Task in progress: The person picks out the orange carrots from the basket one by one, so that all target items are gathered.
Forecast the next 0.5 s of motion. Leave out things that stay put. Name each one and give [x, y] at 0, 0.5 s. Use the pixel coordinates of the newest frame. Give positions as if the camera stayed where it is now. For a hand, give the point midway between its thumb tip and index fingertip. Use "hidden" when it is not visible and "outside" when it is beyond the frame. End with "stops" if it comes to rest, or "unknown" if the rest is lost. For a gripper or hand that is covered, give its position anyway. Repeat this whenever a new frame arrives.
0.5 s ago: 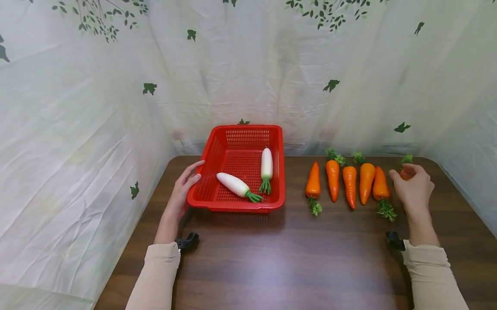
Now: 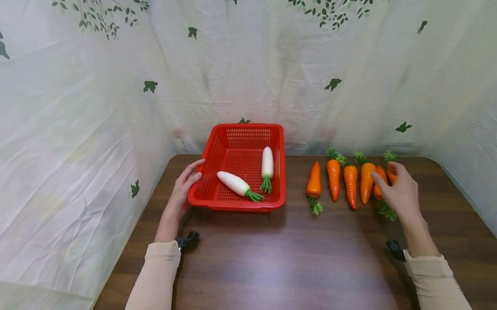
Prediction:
orange toy carrot: [393, 177] [409, 186]
right hand: [373, 167] [356, 174]

